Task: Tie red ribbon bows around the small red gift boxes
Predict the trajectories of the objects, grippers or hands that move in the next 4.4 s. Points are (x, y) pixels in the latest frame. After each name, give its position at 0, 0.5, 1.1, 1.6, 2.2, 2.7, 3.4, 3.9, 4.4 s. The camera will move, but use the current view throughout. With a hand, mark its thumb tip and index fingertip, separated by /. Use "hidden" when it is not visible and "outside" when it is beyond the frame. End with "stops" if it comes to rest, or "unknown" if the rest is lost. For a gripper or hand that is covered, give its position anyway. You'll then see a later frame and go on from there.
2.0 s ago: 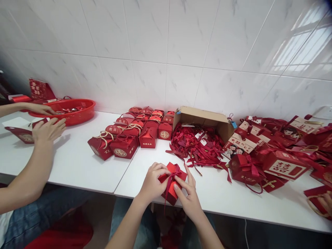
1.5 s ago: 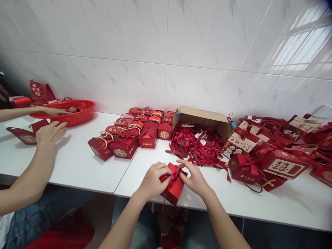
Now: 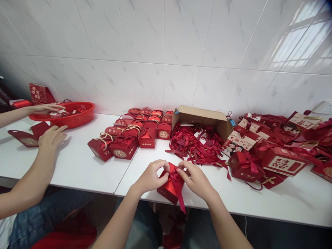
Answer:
left hand: (165, 174)/(169, 174) (163, 175)/(170, 171) (169, 180)/(168, 180) (168, 170)/(171, 176) (174, 172)/(170, 177) (175, 173)/(171, 178) (175, 174)/(163, 182) (174, 171)/(173, 175) (175, 174)/(173, 178)
right hand: (179, 170)/(176, 171) (172, 177)/(172, 176) (173, 177)/(173, 168) (177, 171)/(175, 171) (180, 169)/(178, 171) (180, 169)/(179, 172) (184, 165)/(185, 167) stops

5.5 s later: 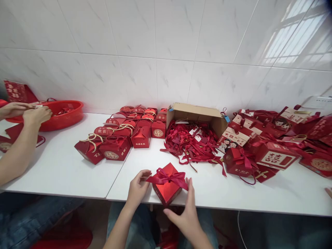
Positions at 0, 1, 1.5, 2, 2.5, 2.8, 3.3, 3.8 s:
small red gift box with ribbon bow: (167, 184) (240, 160) (264, 162) (272, 162) stops
bunch of loose red ribbons: (191, 142) (191, 142) (191, 142) (191, 142) (191, 142) (191, 142) (189, 139) (183, 140)
left hand: (150, 178)/(151, 175) (157, 180)/(157, 179) stops
right hand: (171, 207)/(191, 180) (227, 166)/(253, 166) (252, 166)/(281, 167) (240, 164)/(253, 155) (207, 155)/(213, 151) (207, 152)/(214, 149) (195, 155)/(200, 151) (180, 151)/(180, 148)

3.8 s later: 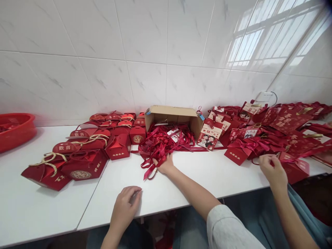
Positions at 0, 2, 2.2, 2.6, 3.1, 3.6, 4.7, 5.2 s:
bunch of loose red ribbons: (163, 144) (167, 149) (170, 127) (172, 140) stops
left hand: (141, 192)/(141, 192) (171, 165)/(165, 150) (169, 130)/(165, 123) (150, 165)/(149, 158) (139, 196)/(138, 183) (138, 196)/(138, 184) (138, 197)/(138, 185) (124, 146)/(110, 137)

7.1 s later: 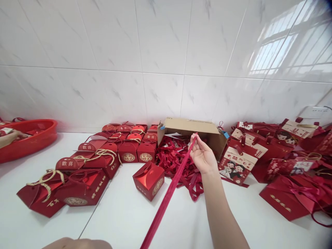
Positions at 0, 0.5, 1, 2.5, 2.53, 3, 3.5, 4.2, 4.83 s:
small red gift box: (149, 181) (149, 181) (150, 183) (145, 184) (145, 184) (148, 183) (161, 187) (163, 193) (163, 194)
long red satin ribbon: (171, 190) (200, 197) (184, 213) (174, 211) (168, 213) (179, 166) (171, 178) (177, 194) (177, 195)
right hand: (197, 139)/(198, 135) (194, 140)/(196, 136) (161, 170)/(161, 172) (155, 166)/(153, 160) (155, 166)/(153, 162) (218, 154)/(215, 153) (167, 166)/(170, 175) (159, 176)/(162, 185) unknown

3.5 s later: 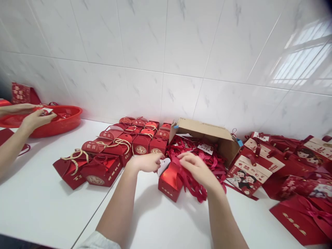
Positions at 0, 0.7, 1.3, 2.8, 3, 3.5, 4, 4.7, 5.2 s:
small red gift box: (171, 180) (172, 186) (172, 186) (174, 184) (174, 184) (175, 189) (176, 212) (173, 248) (175, 245)
long red satin ribbon: (184, 173) (187, 189) (187, 190) (176, 168) (180, 174) (180, 184) (177, 201) (172, 230) (179, 226)
left hand: (159, 167)/(165, 162) (167, 171)/(166, 173) (169, 168)/(167, 170) (151, 143)/(150, 139) (169, 171)/(168, 167) (150, 176)/(146, 177) (130, 202)/(122, 207) (115, 232)/(113, 230) (134, 230)/outside
right hand: (181, 161)/(183, 170) (170, 170)/(172, 178) unknown

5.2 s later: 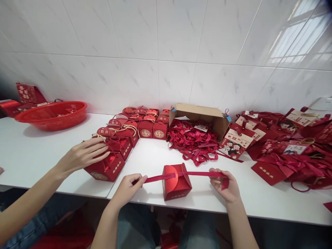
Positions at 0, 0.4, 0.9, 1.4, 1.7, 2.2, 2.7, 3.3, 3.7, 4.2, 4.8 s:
small red gift box: (176, 182) (179, 182) (179, 190) (179, 190) (179, 190) (179, 190) (179, 190) (179, 190) (179, 190) (179, 190) (177, 183)
long red satin ribbon: (179, 174) (179, 174) (185, 175) (183, 176) (182, 177) (181, 176) (182, 176) (181, 155) (177, 156) (181, 157) (177, 175)
left hand: (148, 177)/(139, 189) (132, 166)/(131, 178) (141, 142)/(158, 145) (170, 148)/(165, 132) (169, 145)/(166, 144) (169, 145)/(166, 146) (172, 143)/(168, 145) (184, 150)/(183, 149) (174, 146)/(173, 143) (159, 156)/(157, 149) (162, 176)/(161, 171)
right hand: (219, 172)/(220, 173) (232, 166)/(230, 171) (217, 157)/(215, 147) (204, 150)/(207, 139) (205, 150)/(208, 138) (204, 151)/(206, 140) (204, 145)/(205, 138) (186, 156)/(180, 147) (191, 153)/(180, 157) (210, 157)/(206, 154) (200, 167)/(197, 167)

